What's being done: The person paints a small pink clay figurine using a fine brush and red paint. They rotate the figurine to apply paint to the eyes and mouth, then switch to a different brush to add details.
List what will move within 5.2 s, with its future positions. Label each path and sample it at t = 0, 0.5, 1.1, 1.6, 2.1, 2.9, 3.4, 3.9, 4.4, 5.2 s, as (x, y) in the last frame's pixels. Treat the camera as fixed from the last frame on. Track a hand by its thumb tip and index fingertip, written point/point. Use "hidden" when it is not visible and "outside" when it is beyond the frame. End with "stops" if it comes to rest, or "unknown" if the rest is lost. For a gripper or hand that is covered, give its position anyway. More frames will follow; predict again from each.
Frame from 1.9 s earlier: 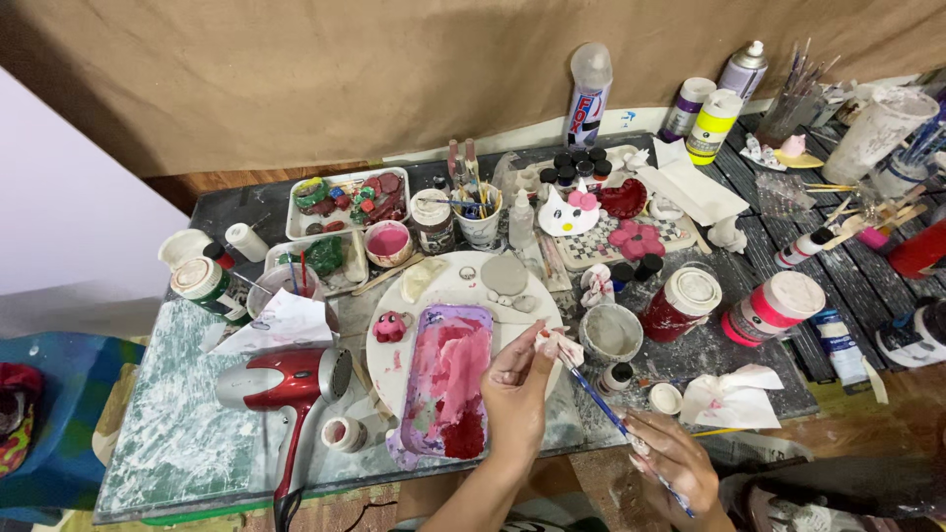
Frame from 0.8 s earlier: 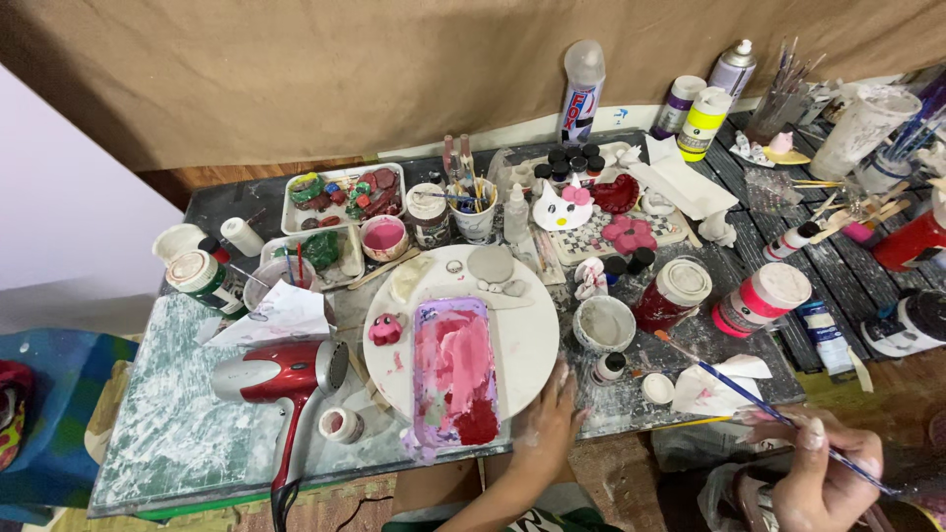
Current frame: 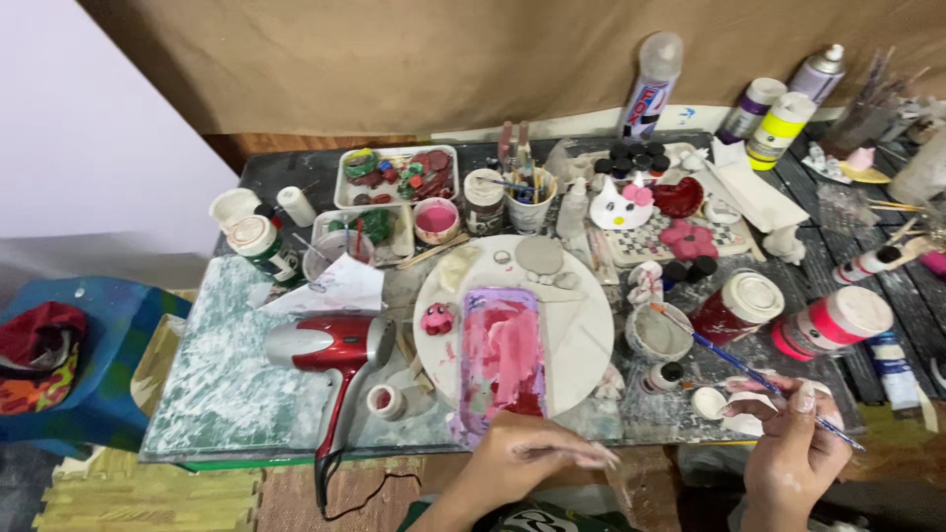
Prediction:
blue paintbrush: (751, 374) (703, 359) (675, 348) (639, 337) (630, 337) (590, 334) (564, 331) stops
white tissue sheet: (748, 411) (748, 411) (748, 411) (748, 411) (748, 411) (748, 411) (748, 411) (788, 405) (706, 386) (690, 328)
left hand: (574, 454)/(588, 445) (417, 354)/(411, 337) (383, 326)/(387, 313) (386, 318)/(390, 302) (361, 301)/(399, 297) (409, 373)/(415, 337) (502, 387)/(510, 355) (660, 424)/(677, 393) (682, 388)/(705, 377) (571, 333)/(634, 329)
right hand: (808, 391)/(781, 394) (753, 377)/(730, 385) (721, 356)/(699, 365) (682, 344)/(663, 345) (671, 340)/(653, 341) (618, 376)/(627, 372) (585, 390)/(597, 372) (784, 413)/(848, 396) (706, 412)/(712, 389) (698, 347)/(688, 326)

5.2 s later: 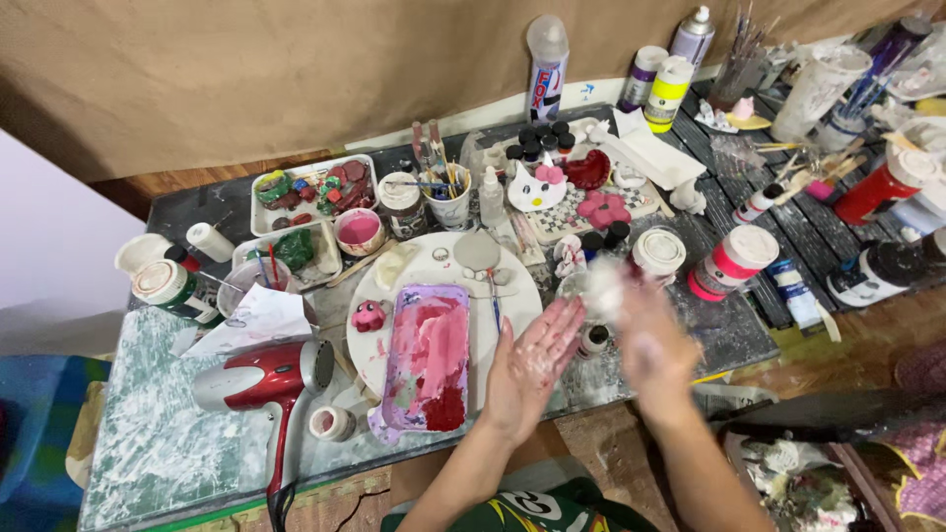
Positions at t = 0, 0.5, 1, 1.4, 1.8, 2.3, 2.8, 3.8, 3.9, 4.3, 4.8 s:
white tissue sheet: (605, 290) (519, 350) (575, 273) (590, 331) (628, 314) (650, 284) (729, 315) (691, 319) stops
left hand: (503, 316)/(563, 301) (477, 311)/(543, 281) (483, 320)/(543, 285) (568, 324)/(586, 313) (607, 336)/(619, 309) (587, 319)/(643, 305) (582, 376)/(587, 346) (276, 402)/(259, 362) (278, 404)/(267, 365) (299, 387)/(306, 360) (288, 377)/(324, 344)
right hand: (619, 306)/(606, 288) (560, 363)/(543, 353) (593, 321)/(575, 307) (599, 345)/(608, 323) (641, 328)/(642, 302) (673, 317)/(657, 300) (744, 315)/(749, 312) (370, 339)/(346, 283) (369, 336)/(350, 281) (366, 332)/(357, 283) (378, 336)/(384, 275)

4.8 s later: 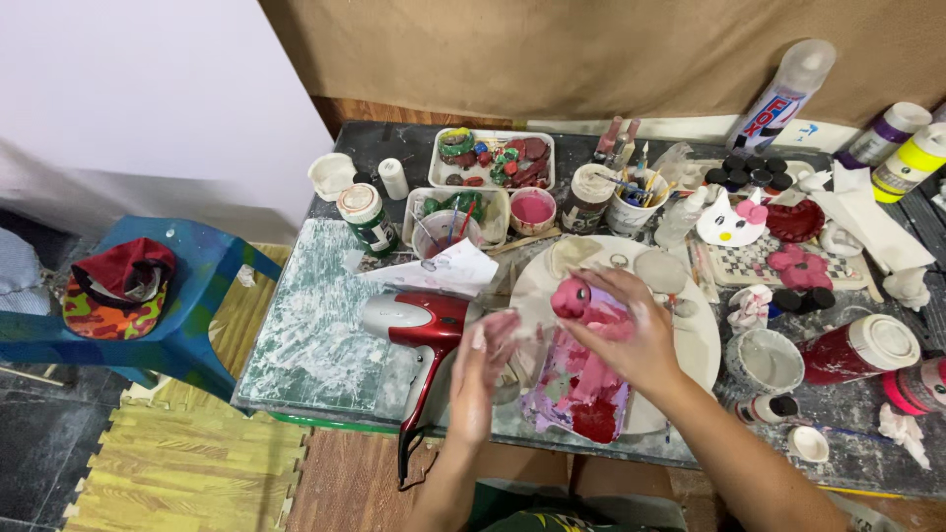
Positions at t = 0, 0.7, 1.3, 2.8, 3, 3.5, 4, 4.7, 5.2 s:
pink clay figurine: (571, 299) (601, 334) (472, 320) (414, 325) (416, 324) (439, 334) (570, 345) (582, 348) (564, 340)
red fine paintbrush: (466, 222) (466, 222) (466, 222) (468, 200) (480, 187) (681, 180) (865, 400) (804, 418) (796, 406)
left hand: (476, 335)/(505, 312) (580, 294)/(630, 282) (449, 296)/(474, 270) (394, 308)/(417, 285) (398, 306)/(421, 284) (417, 311)/(447, 282) (563, 314)/(601, 299) (575, 318)/(608, 304) (554, 313)/(587, 296)
right hand: (565, 325)/(601, 269) (604, 372)/(638, 319) (713, 336)/(727, 311) (472, 181)/(484, 171) (485, 177)/(490, 164) (753, 165)/(770, 168) (917, 406)/(928, 402) (794, 410)/(795, 412) (808, 404)/(804, 409)

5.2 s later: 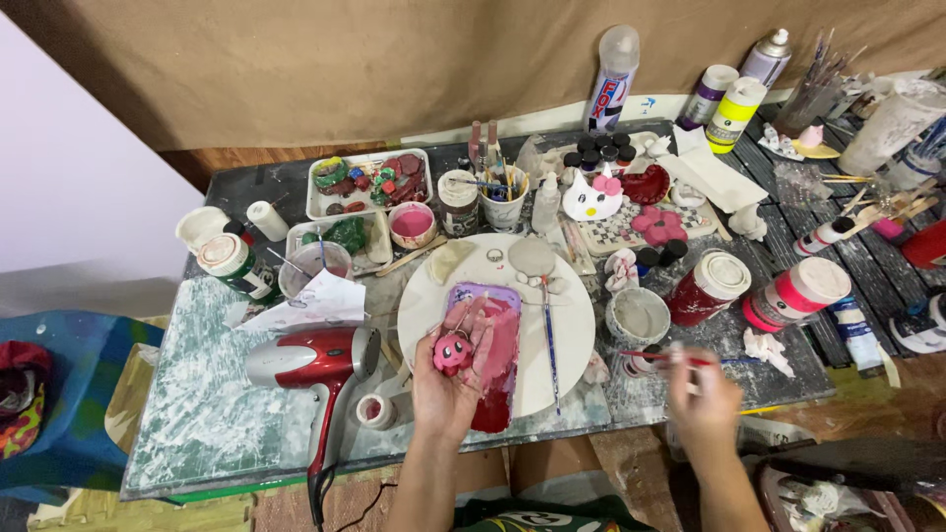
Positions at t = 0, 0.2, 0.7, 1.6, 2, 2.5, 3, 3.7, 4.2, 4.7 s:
pink clay figurine: (452, 352) (455, 349) (477, 337) (529, 368) (513, 371) (514, 382) (506, 383) (513, 373) (518, 363) (528, 367)
red fine paintbrush: (668, 358) (751, 365) (680, 197) (590, 214) (536, 236) (527, 262) (525, 242) (540, 261) (549, 255) (575, 253)
small black paint bottle: (671, 253) (671, 253) (635, 261) (546, 282) (523, 322) (523, 341) (513, 336) (518, 328) (525, 320) (538, 325)
black bottle cap: (677, 247) (677, 247) (644, 253) (562, 267) (530, 305) (531, 316) (524, 316) (527, 309) (543, 297) (565, 298)
left hand: (434, 329)/(463, 306) (438, 324)/(466, 302) (459, 306)/(491, 285) (523, 318)/(572, 313) (503, 324)/(539, 316) (504, 332)/(548, 339) (491, 328)/(547, 337) (500, 324)/(551, 333) (505, 317)/(552, 325) (516, 319)/(567, 337)
right hand: (674, 354)/(673, 359) (746, 346)/(753, 349) (675, 253)/(669, 227) (582, 281)/(570, 254) (540, 314)/(540, 288) (531, 330)/(540, 303) (540, 339)/(533, 302) (545, 340)/(538, 303) (564, 327)/(536, 291) (565, 322)/(571, 293)

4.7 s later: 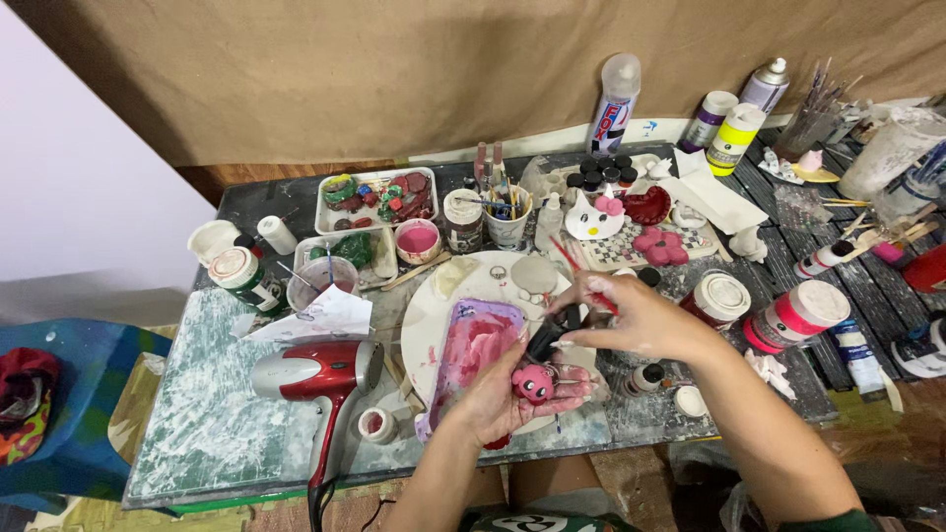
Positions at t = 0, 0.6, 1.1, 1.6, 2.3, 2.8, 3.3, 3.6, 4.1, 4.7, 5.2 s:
pink clay figurine: (532, 383) (491, 360) (488, 358) (502, 349) (501, 347) (502, 347) (506, 346) (514, 347) (525, 358) (520, 355) (525, 367)
red fine paintbrush: (579, 272) (604, 275) (642, 246) (695, 331) (652, 336) (673, 335) (681, 347) (771, 368) (717, 429) (687, 375) (665, 440)
small black paint bottle: (542, 341) (579, 330) stops
black bottle cap: (569, 316) (597, 321) stops
left hand: (521, 335)/(571, 354) (470, 330)/(509, 323) (468, 328)/(505, 323) (491, 329)/(520, 314) (488, 328)/(518, 312) (488, 325)/(520, 310) (491, 325)/(524, 308) (493, 319)/(536, 305) (505, 321)/(550, 309) (507, 325)/(544, 308) (507, 333)/(552, 320)
right hand: (569, 340)/(576, 311) (589, 345)/(584, 302) (614, 309)/(613, 277) (690, 327)/(675, 329) (637, 326)/(633, 330) (694, 318)/(666, 332) (692, 331)/(667, 342) (774, 354)/(777, 365) (680, 410)/(694, 406) (677, 374)/(679, 374) (633, 421)/(660, 416)

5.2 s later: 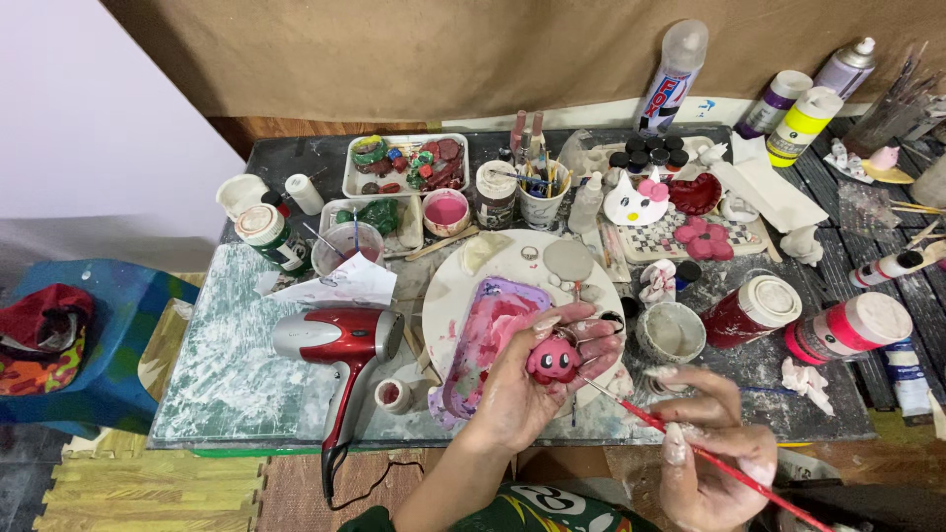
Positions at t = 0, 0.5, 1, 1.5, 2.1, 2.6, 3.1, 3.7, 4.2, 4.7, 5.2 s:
red fine paintbrush: (702, 454) (694, 449) (671, 452) (661, 454) stops
left hand: (537, 321)/(587, 311) (546, 326)/(588, 315) (542, 324)/(576, 305) (540, 322)/(573, 304) stops
right hand: (667, 429)/(699, 427) (657, 428)/(685, 423) (642, 430)/(650, 434) (627, 430)/(643, 431) (626, 430)/(645, 433) (625, 428)/(640, 430) (631, 432)/(641, 431) (627, 427)/(631, 428) stops

